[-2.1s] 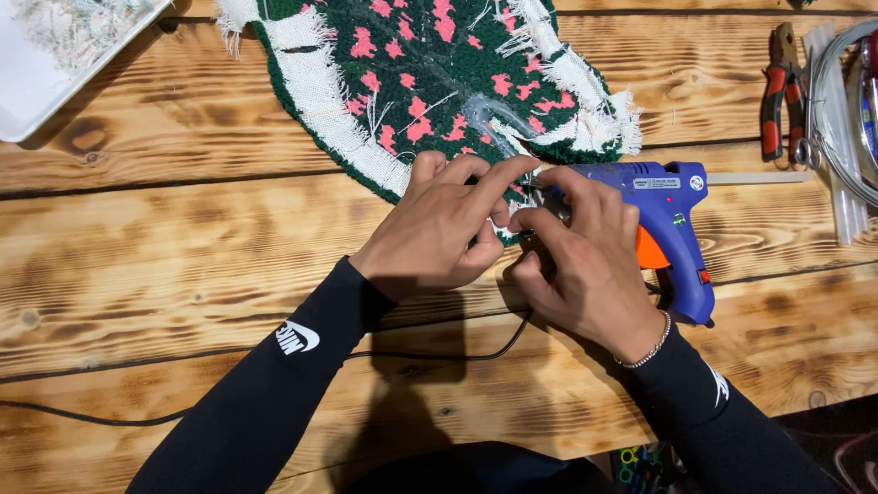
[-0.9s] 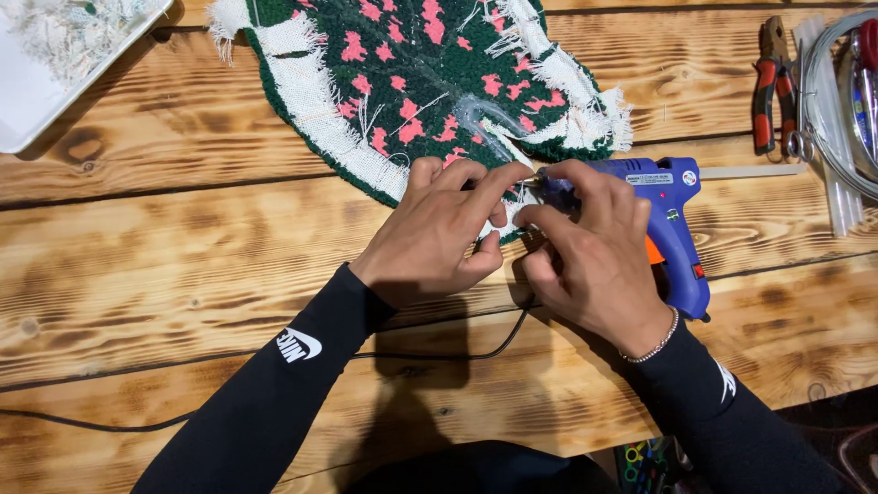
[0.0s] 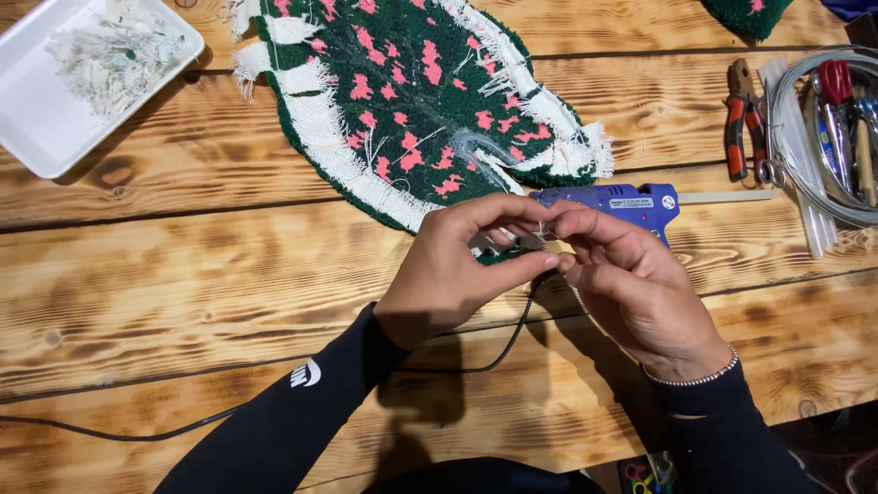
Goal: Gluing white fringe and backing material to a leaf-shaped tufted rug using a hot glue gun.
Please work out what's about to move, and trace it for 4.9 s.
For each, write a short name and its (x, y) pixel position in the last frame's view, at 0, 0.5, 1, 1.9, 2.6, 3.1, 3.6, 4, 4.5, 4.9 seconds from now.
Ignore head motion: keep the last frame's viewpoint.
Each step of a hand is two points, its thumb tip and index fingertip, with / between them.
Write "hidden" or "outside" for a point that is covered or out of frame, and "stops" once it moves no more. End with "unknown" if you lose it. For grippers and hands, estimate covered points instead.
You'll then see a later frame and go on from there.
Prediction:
left hand: (551, 264)/(551, 217) (526, 210)/(547, 198) (499, 177)/(498, 172) (506, 166)/(516, 148) (470, 138)/(463, 133) (436, 119)/(419, 123) (468, 150)/(436, 157) (527, 190)/(518, 184) (525, 154)/(529, 142) (542, 168)/(536, 150)
right hand: (570, 273)/(559, 237) (567, 257)/(549, 204) (601, 212)/(611, 208) (542, 161)/(513, 147) (532, 164)/(494, 142) (561, 160)/(535, 156) (630, 179)/(630, 174) (601, 138)/(578, 159) (569, 139)/(545, 146) (574, 144)/(550, 150)

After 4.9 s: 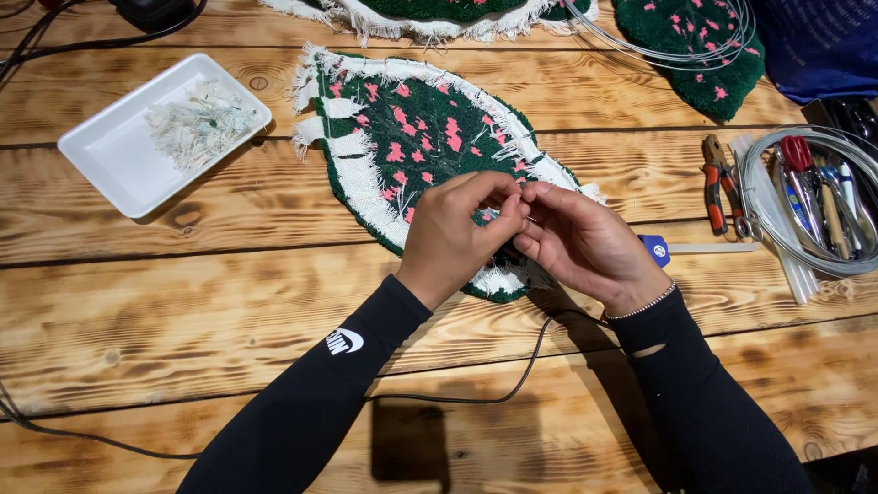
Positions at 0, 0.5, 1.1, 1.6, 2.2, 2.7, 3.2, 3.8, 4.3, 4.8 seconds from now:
green and pink leaf-shaped tufted rug: (446, 162) (446, 162) (446, 162) (442, 177) (437, 177) (434, 174) (412, 200) (425, 207) (461, 211) (511, 219)
blue hot glue gun: (652, 251) (652, 251) (621, 275) (623, 281) (593, 266) (540, 248) (547, 256) (564, 270) (546, 268) (536, 245)
left hand: (519, 202)/(514, 190) (460, 189)/(439, 193) (409, 197)/(381, 161) (436, 200)/(395, 154) (419, 197)/(395, 138) (415, 192)/(415, 132) (362, 247)/(343, 230) (383, 268)/(343, 223) (381, 234)/(372, 180) (430, 224)/(440, 172)
right hand: (547, 188)/(528, 193) (633, 223)/(632, 207) (637, 323)/(663, 282) (642, 324)/(637, 312) (628, 315)/(625, 295) (591, 299)/(594, 271) (601, 282)/(599, 279) (608, 291)/(593, 272) (586, 286)/(573, 274) (582, 286)/(572, 271)

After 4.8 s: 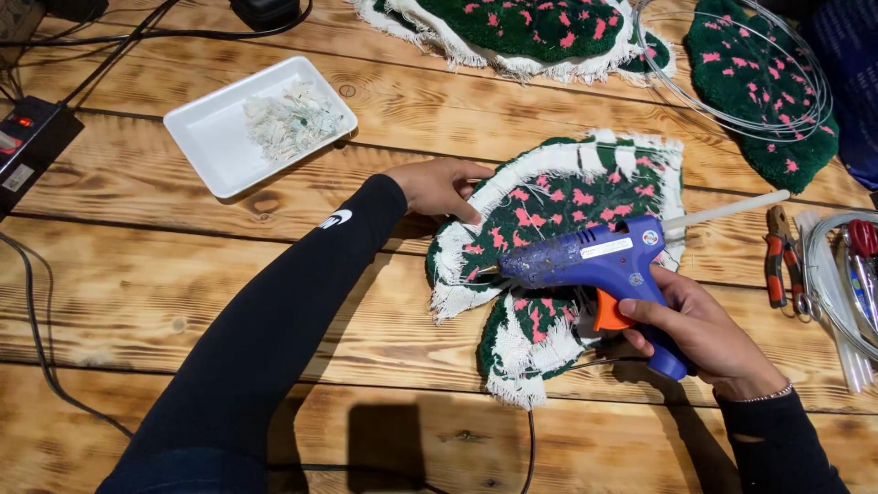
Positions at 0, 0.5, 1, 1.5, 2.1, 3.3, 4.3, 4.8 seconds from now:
green and pink leaf-shaped tufted rug: (562, 233) (573, 262) (556, 258) (553, 245) stops
blue hot glue gun: (610, 262) (609, 255) (603, 260) (601, 259) (608, 266) (630, 268) (587, 259) (583, 256)
left hand: (478, 225)/(494, 177) (454, 187)/(452, 183) (432, 294)/(410, 236) (429, 295)/(416, 268) (435, 269)/(428, 265) (435, 269)/(431, 271) (435, 251)/(427, 249) (437, 250)/(428, 250)
right hand: (622, 309)/(613, 293) (621, 296)/(613, 288) (619, 289)/(604, 278) (609, 301)/(588, 285) (610, 300)/(590, 292) (635, 304)/(617, 275) (590, 288)/(574, 289) (587, 285)/(575, 280)

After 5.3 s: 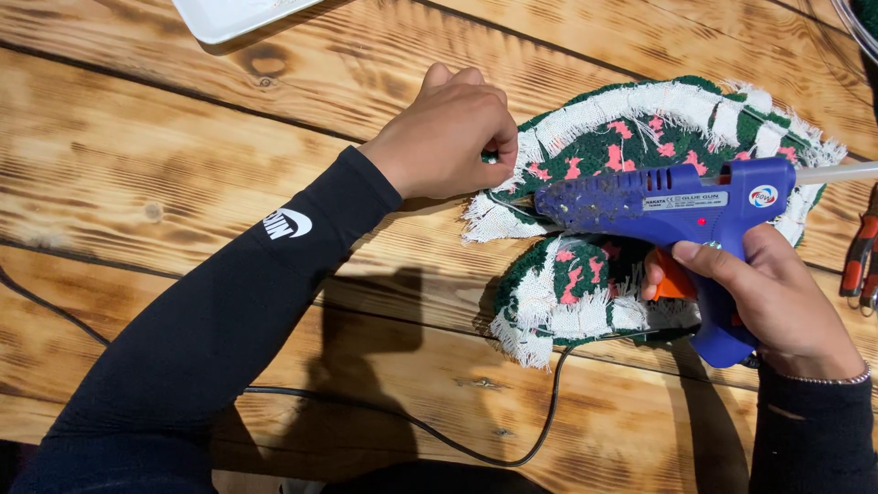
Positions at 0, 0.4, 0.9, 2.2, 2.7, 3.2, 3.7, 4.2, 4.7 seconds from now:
blue hot glue gun: (686, 213) (687, 216) (691, 217) (689, 221) (680, 217) (674, 215) (675, 222) (682, 229) (688, 233)
left hand: (502, 171)/(490, 169) (505, 166)/(487, 167) (499, 179)/(488, 181) (504, 171)/(487, 171) (468, 260)/(457, 227) (477, 245)/(479, 238) (464, 249)/(479, 233) (473, 249)/(487, 232) (474, 241)/(488, 230)
right hand: (682, 250)/(663, 248) (682, 252)/(662, 257) (684, 253)/(662, 260) (686, 258)/(664, 255) (676, 256)/(657, 243) (669, 255)/(653, 243) (670, 258)/(657, 243) (679, 267)/(666, 255) (679, 272)/(664, 259)

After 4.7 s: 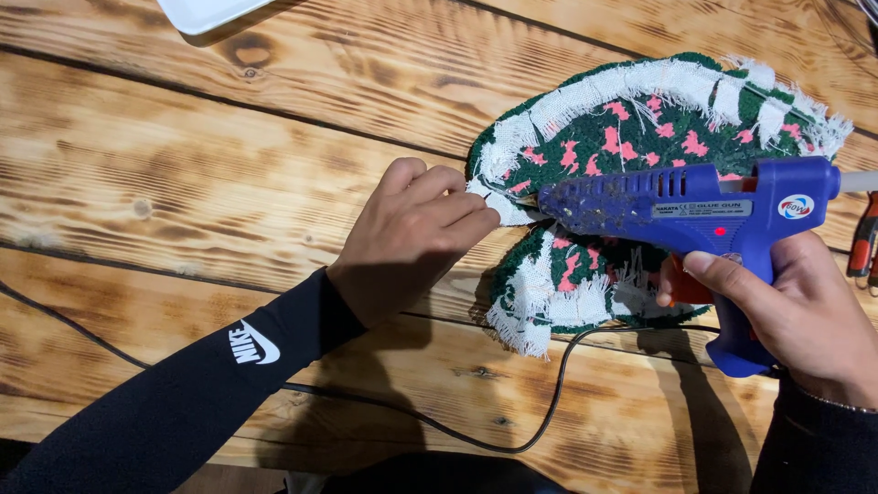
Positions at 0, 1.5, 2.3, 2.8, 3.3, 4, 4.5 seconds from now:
green and pink leaf-shaped tufted rug: (637, 178) (638, 177) (665, 191) (673, 199) (664, 201) (658, 201) (657, 205)
blue hot glue gun: (704, 220) (721, 219) (686, 218) (678, 237) stops
left hand: (474, 229)/(489, 218) (480, 219)/(494, 210) (538, 178)/(531, 171) (537, 179)/(529, 175) (497, 206)/(510, 176) (481, 219)/(486, 204) (480, 215)/(478, 207)
right hand: (691, 260)/(676, 246) (717, 259)/(690, 238) (697, 262)/(711, 280) (576, 205)/(621, 147) (521, 196)/(547, 148) (508, 202)/(521, 147) (512, 196)/(528, 142)

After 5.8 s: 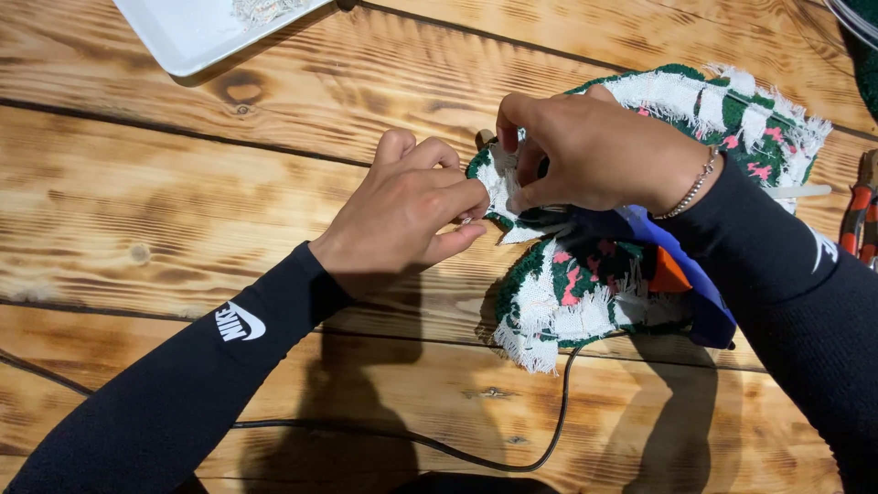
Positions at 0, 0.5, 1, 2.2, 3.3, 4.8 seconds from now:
blue hot glue gun: (656, 233) (656, 233) (656, 233) (656, 233) (685, 231) (720, 239)
left hand: (484, 234)/(472, 220) (483, 234)/(471, 212) (486, 236)/(471, 212) (513, 279)/(503, 212) (470, 241)/(458, 241) (494, 248)/(503, 235)
right hand: (511, 204)/(517, 148) (510, 204)/(506, 153) (510, 209)/(516, 152) (817, 216)/(805, 276) (704, 293)/(692, 287) (731, 313)/(709, 256)

